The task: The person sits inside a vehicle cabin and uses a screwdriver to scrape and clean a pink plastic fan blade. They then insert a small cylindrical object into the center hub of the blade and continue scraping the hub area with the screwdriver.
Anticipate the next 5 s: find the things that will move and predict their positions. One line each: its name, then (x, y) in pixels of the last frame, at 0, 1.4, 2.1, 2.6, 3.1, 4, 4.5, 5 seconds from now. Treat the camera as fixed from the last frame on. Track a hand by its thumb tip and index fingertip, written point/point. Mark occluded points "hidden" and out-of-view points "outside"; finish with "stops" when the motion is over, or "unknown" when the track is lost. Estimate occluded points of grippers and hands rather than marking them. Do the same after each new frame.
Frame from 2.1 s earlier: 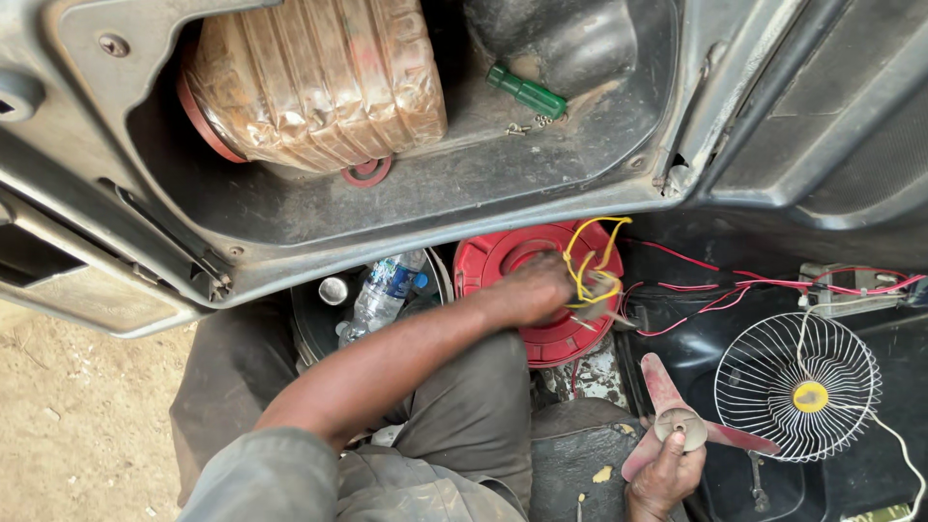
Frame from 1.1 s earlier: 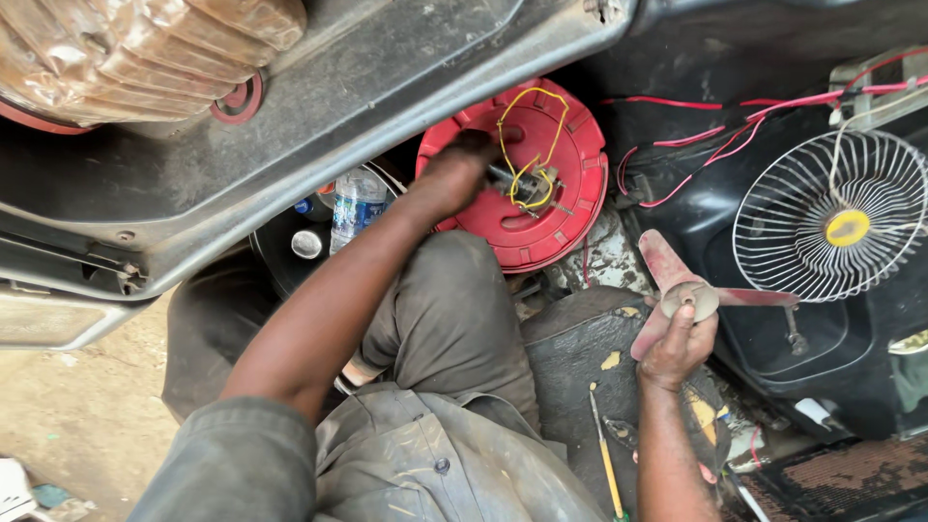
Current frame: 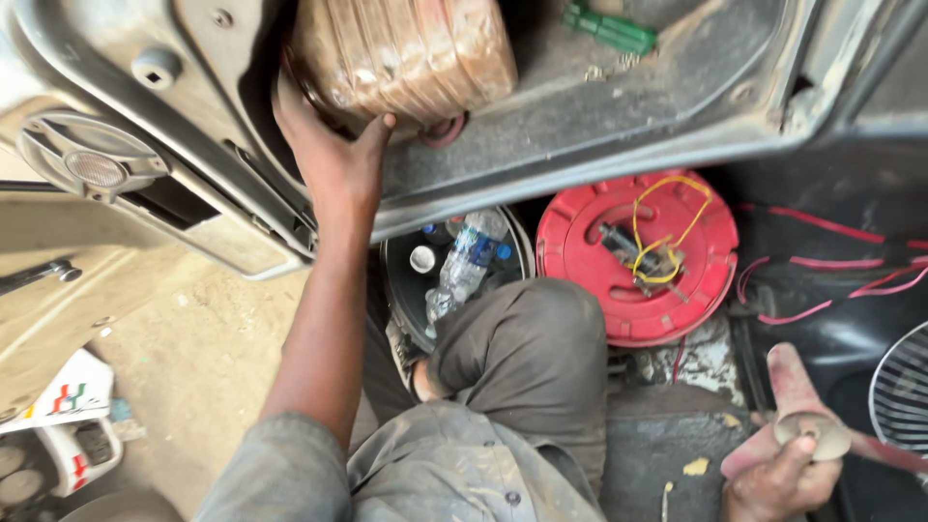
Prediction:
pink three-blade fan propeller: (811, 435) (796, 414) (811, 417) (781, 406) (725, 429) (505, 325) (487, 356) (492, 337)
plastic jar with red lid: (399, 55) (433, 43) (413, 34) (378, 52) (413, 62) (269, 200) stops
left hand: (392, 119)/(278, 66) (314, 92)/(375, 113) (302, 56)/(351, 80) (405, 46)/(409, 21) outside (296, 372)/(294, 348) (430, 377)/(435, 346) (446, 375)/(447, 356)
right hand: (805, 443)/(796, 421) (812, 386)/(801, 362) (816, 408)/(810, 381) (781, 406)/(783, 384) (716, 479)/(744, 387) (504, 371)/(517, 290) (474, 394)/(505, 340) (480, 371)/(510, 335)

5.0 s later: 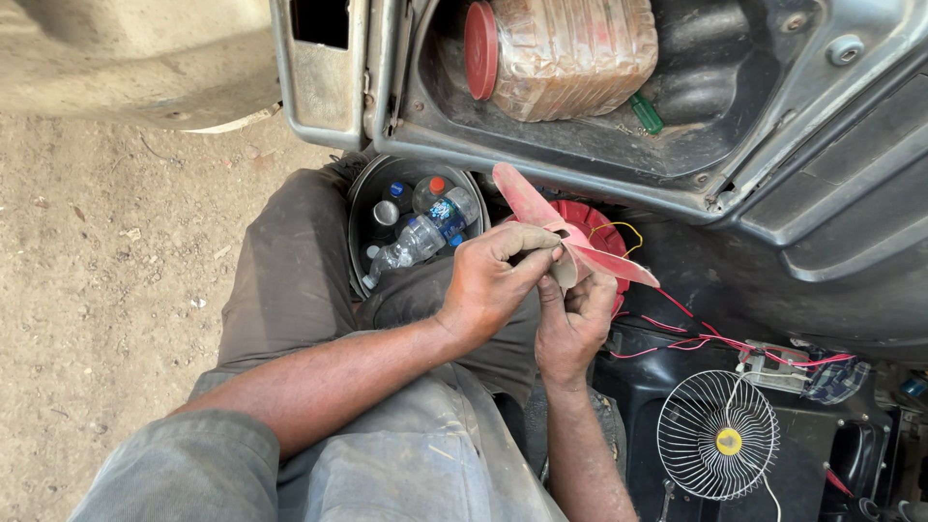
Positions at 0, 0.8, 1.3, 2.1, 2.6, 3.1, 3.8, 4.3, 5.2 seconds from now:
pink three-blade fan propeller: (564, 252) (561, 248) (560, 253) (556, 280) (550, 280) (553, 280) (531, 276) stops
left hand: (551, 253)/(556, 241) (555, 245)/(556, 236) (550, 248)/(536, 226) (555, 288)/(576, 277) (551, 294)/(586, 272) (548, 295)/(591, 262) (521, 289)/(535, 273) stops
right hand: (542, 277)/(576, 255) (535, 274)/(569, 249) (536, 271)/(561, 253) (590, 311)/(580, 289) (555, 297)/(567, 289) (552, 298)/(560, 293) (540, 295)/(552, 290) stops

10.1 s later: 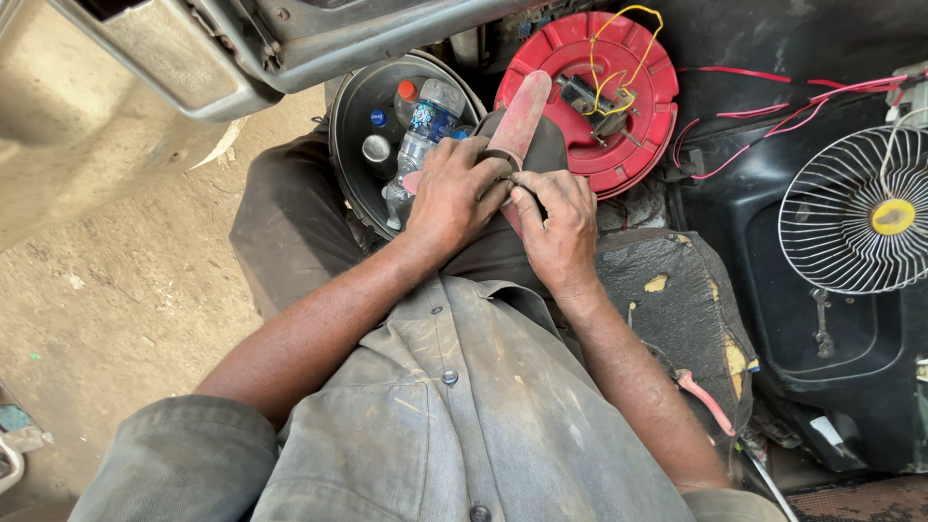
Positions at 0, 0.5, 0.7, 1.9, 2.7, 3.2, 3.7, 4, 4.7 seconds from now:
pink three-blade fan propeller: (502, 164) (500, 160) (500, 160) (517, 175) (630, 156) (631, 153) stops
left hand: (508, 188)/(509, 170) (509, 185)/(510, 167) (508, 187)/(508, 165) (515, 189)/(517, 117) (604, 178)/(602, 96) (594, 187)/(625, 147) (595, 185)/(627, 151) (599, 183)/(627, 146) (599, 180)/(623, 140)
right hand: (515, 191)/(518, 177) (513, 189)/(517, 174) (512, 190)/(515, 173) (546, 188)/(550, 171) (633, 155)/(633, 140) (630, 154)/(643, 138) (633, 152)/(634, 136) (637, 146)/(639, 132) (634, 144)/(630, 129)

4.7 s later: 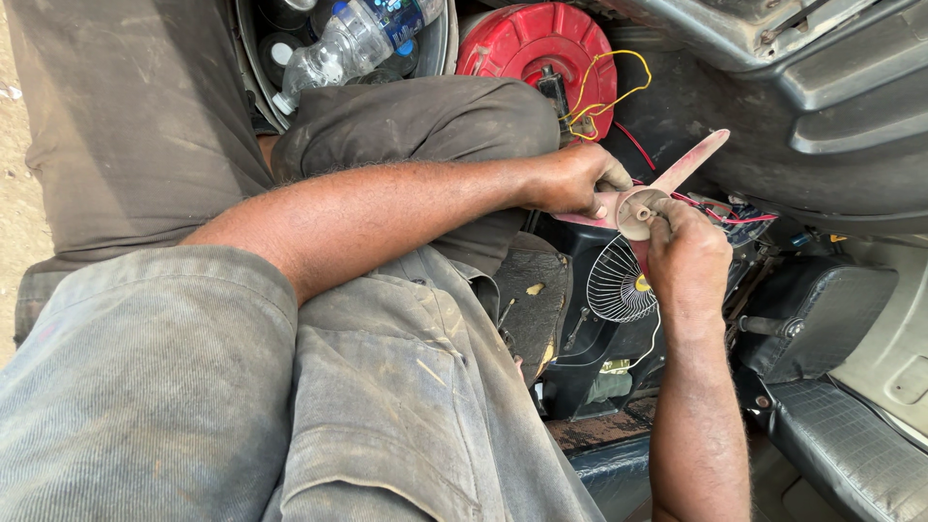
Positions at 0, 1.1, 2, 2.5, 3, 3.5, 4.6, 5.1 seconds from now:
pink three-blade fan propeller: (644, 213) (642, 210) (642, 207) (644, 206) (646, 206) (643, 208) (635, 205) (624, 207)
left hand: (598, 219)/(632, 199) (595, 216)/(629, 198) (596, 212)/(629, 198) (594, 212)/(629, 197) (598, 211)/(632, 195) (597, 212)/(630, 195) (593, 208)/(617, 200) (578, 201)/(614, 192)
right hand: (655, 216)/(657, 202) (646, 214)/(660, 211) (636, 220)/(647, 196) (655, 210)/(656, 200) (657, 212)/(653, 197) (645, 213)/(659, 210) (644, 210)/(656, 203) (636, 213)/(650, 206)

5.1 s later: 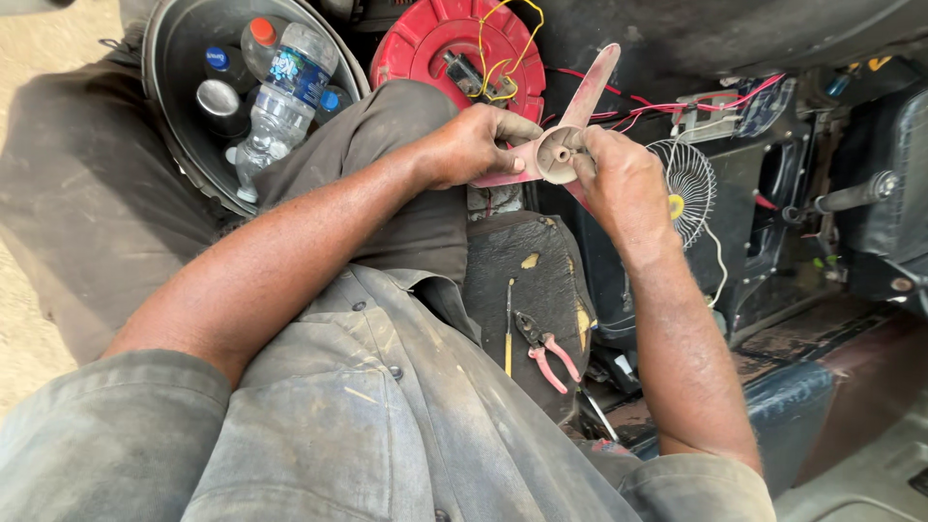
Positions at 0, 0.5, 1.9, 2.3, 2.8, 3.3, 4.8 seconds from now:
pink three-blade fan propeller: (561, 155) (557, 168) (571, 194) (546, 198) (558, 198) (557, 210) (547, 171)
left hand: (516, 169)/(549, 144) (518, 185)/(536, 157) (486, 145)/(489, 154) (498, 136)/(519, 102) (539, 117)/(531, 122) (531, 156)/(527, 164) (538, 130)/(539, 159)
right hand: (572, 156)/(582, 143) (623, 191)/(646, 158) (589, 214)/(571, 195) (564, 220)/(541, 192) (572, 220)/(554, 189) (586, 233)/(561, 206) (520, 221)/(578, 168)

